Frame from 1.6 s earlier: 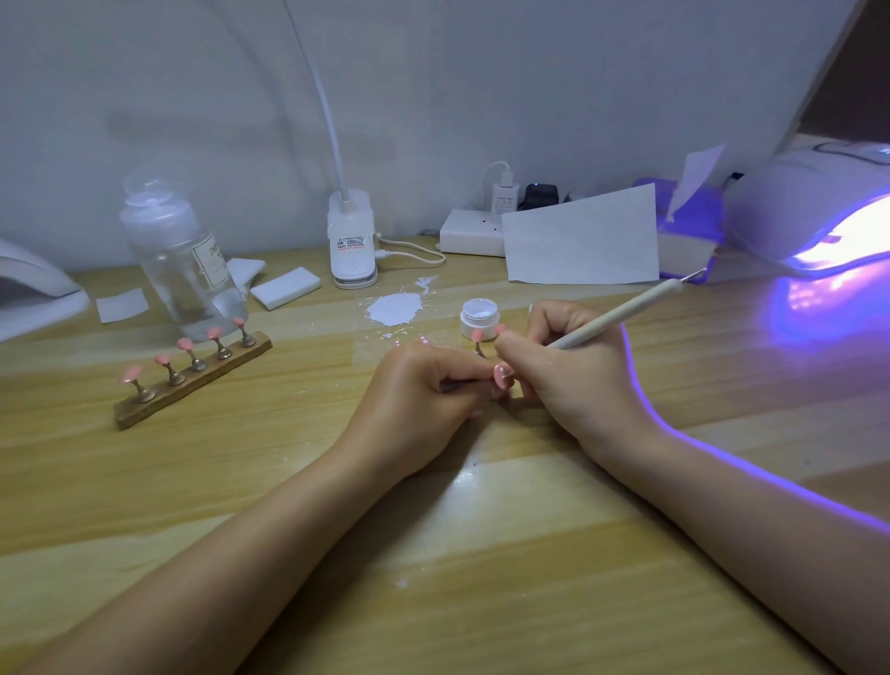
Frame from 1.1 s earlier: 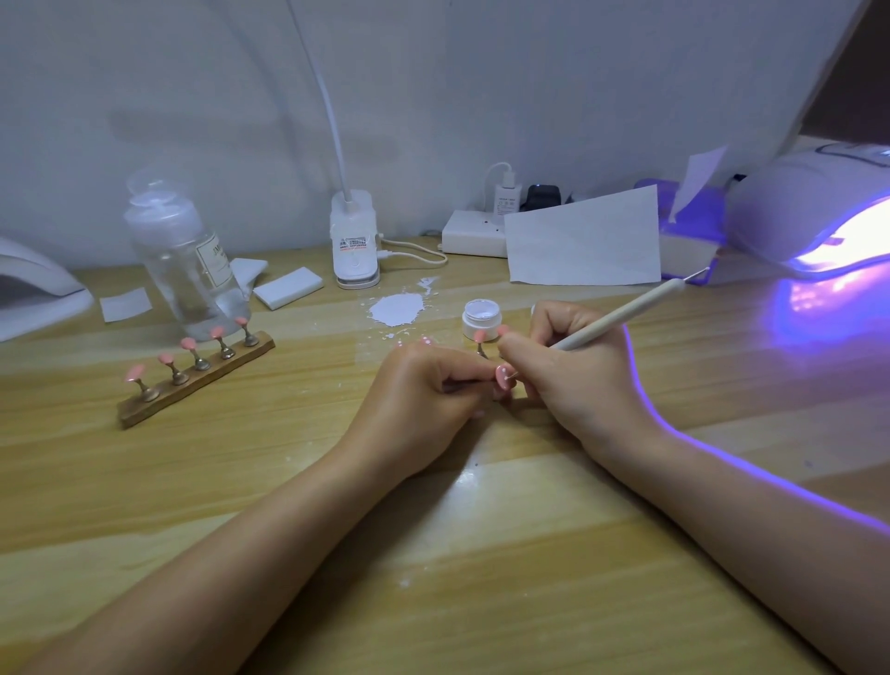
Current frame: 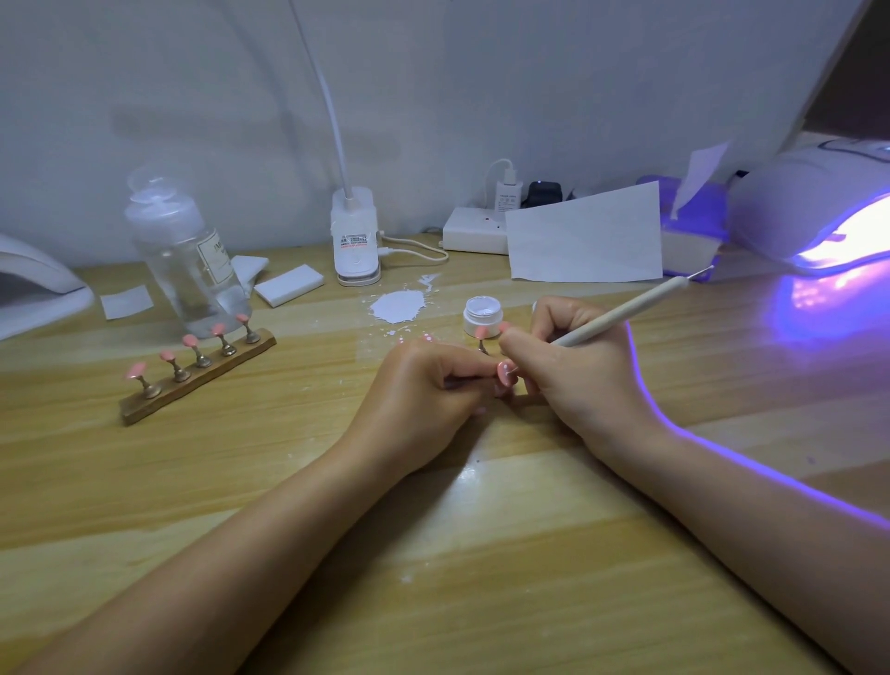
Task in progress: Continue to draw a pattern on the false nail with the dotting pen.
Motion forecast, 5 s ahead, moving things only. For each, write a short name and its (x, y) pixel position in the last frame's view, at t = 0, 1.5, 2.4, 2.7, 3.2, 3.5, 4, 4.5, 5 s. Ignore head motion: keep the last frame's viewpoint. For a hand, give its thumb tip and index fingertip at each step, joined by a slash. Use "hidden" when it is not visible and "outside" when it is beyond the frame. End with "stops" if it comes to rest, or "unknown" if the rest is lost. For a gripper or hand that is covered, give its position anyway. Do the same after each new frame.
left hand: (498, 384)/(518, 374) (501, 379)/(519, 367) (501, 377)/(520, 357) stops

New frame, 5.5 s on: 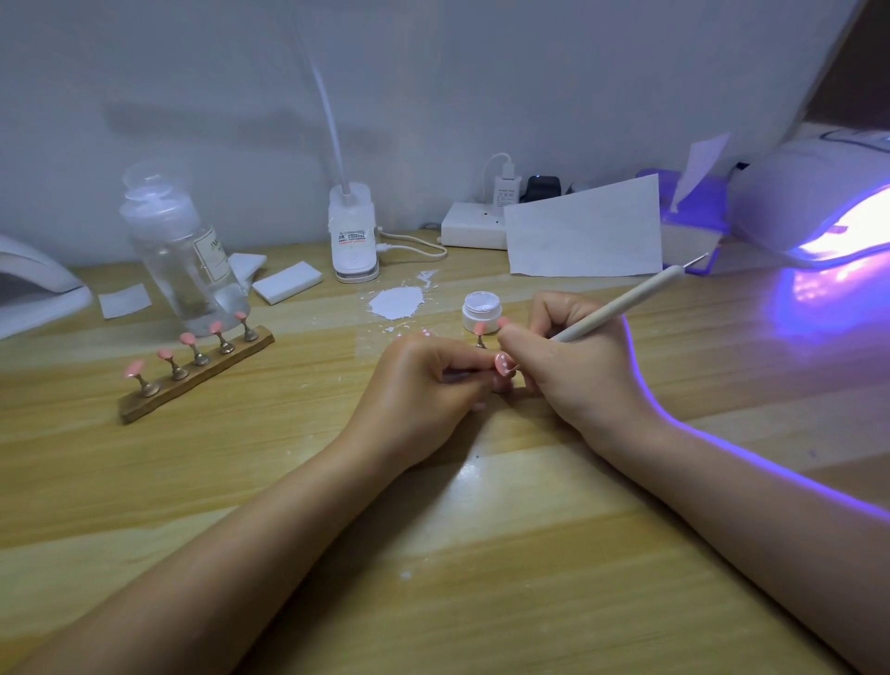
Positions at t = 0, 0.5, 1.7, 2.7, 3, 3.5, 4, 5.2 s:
white dotting pen: (609, 310) (610, 310) (661, 308) (650, 308) (649, 308) (648, 307) (671, 313) (504, 237)
pink false nail on metal holder: (503, 363) (505, 363) (474, 300) (458, 333) stops
pink false nail on metal holder: (478, 330) (478, 330) (478, 330) (478, 330) (478, 330) (480, 332) (504, 356) (515, 369)
left hand: (502, 372)/(519, 354) (502, 372)/(521, 353) (470, 301)/(480, 269) (465, 347)/(469, 318) (494, 347)/(486, 314) (490, 333)/(493, 335) (519, 371)/(523, 371) (523, 370)/(539, 368)
right hand: (488, 326)/(540, 355) (487, 325)/(541, 353) (548, 290)/(577, 318) (537, 294)/(567, 321) (536, 295)/(570, 322) (537, 295)/(574, 324) (552, 253)/(585, 312) (476, 264)/(494, 269)

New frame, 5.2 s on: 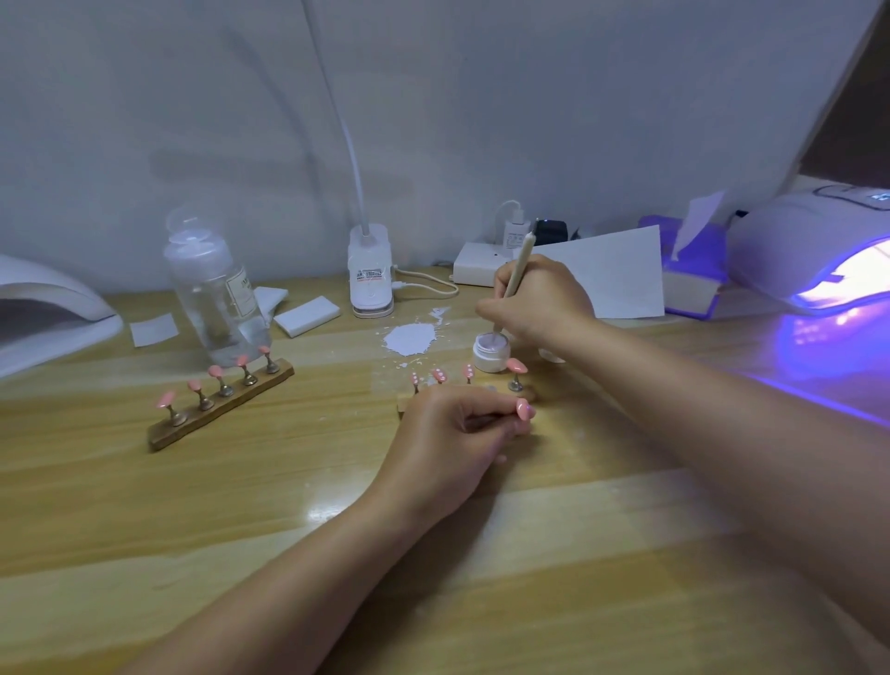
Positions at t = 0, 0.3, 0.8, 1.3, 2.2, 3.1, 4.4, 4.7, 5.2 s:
white dotting pen: (513, 283) (514, 285) (593, 292) (636, 362) (628, 362) stops
right hand: (486, 307)/(504, 312) (485, 310)/(506, 316) (526, 253)/(523, 296) (518, 357)/(571, 391) (516, 363)/(567, 391) stops

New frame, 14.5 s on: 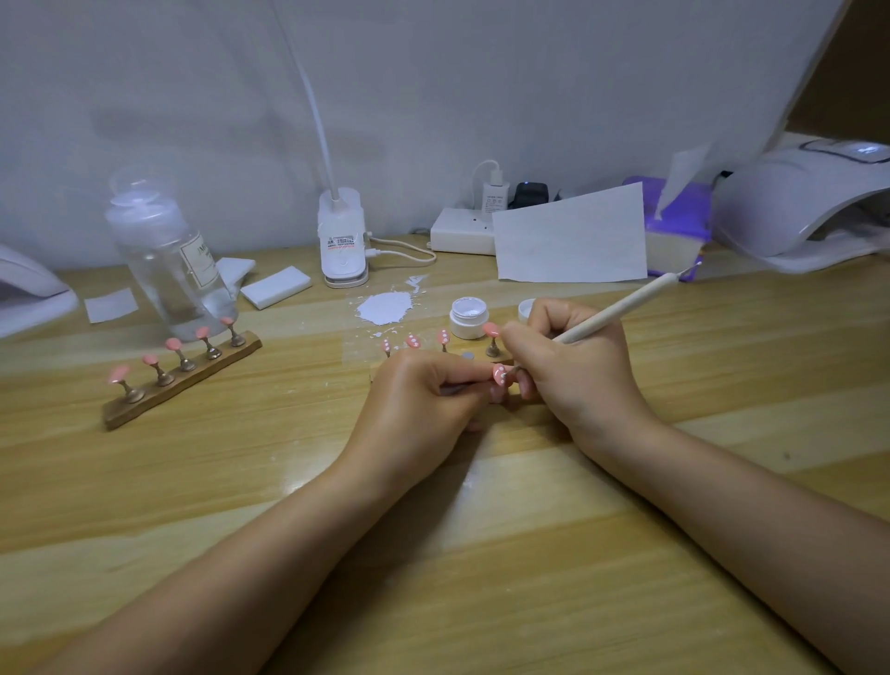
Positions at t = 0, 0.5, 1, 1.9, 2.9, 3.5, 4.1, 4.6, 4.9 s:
white dotting pen: (604, 317) (617, 317) (639, 313) (635, 313) (659, 312) (616, 250) (489, 246) (493, 255) (593, 256)
pink false nail on metal holder: (499, 374) (502, 376) (474, 284) (471, 332) hidden (468, 333) stops
pink false nail on metal holder: (492, 333) (492, 333) (492, 333) (492, 333) (511, 338) (516, 374) (511, 372) stops
left hand: (504, 384)/(529, 386) (505, 384)/(523, 378) (479, 291)/(487, 278) (484, 352)/(477, 345) (517, 338)/(519, 345) (511, 383)/(524, 396) (505, 381)/(528, 385) stops
right hand: (493, 329)/(536, 354) (509, 319)/(552, 347) (532, 301)/(564, 334) (528, 303)/(561, 335) (568, 259)/(578, 304) (520, 214)/(534, 266) (459, 275)/(477, 277) (460, 279)/(478, 282) (503, 216)/(515, 261)

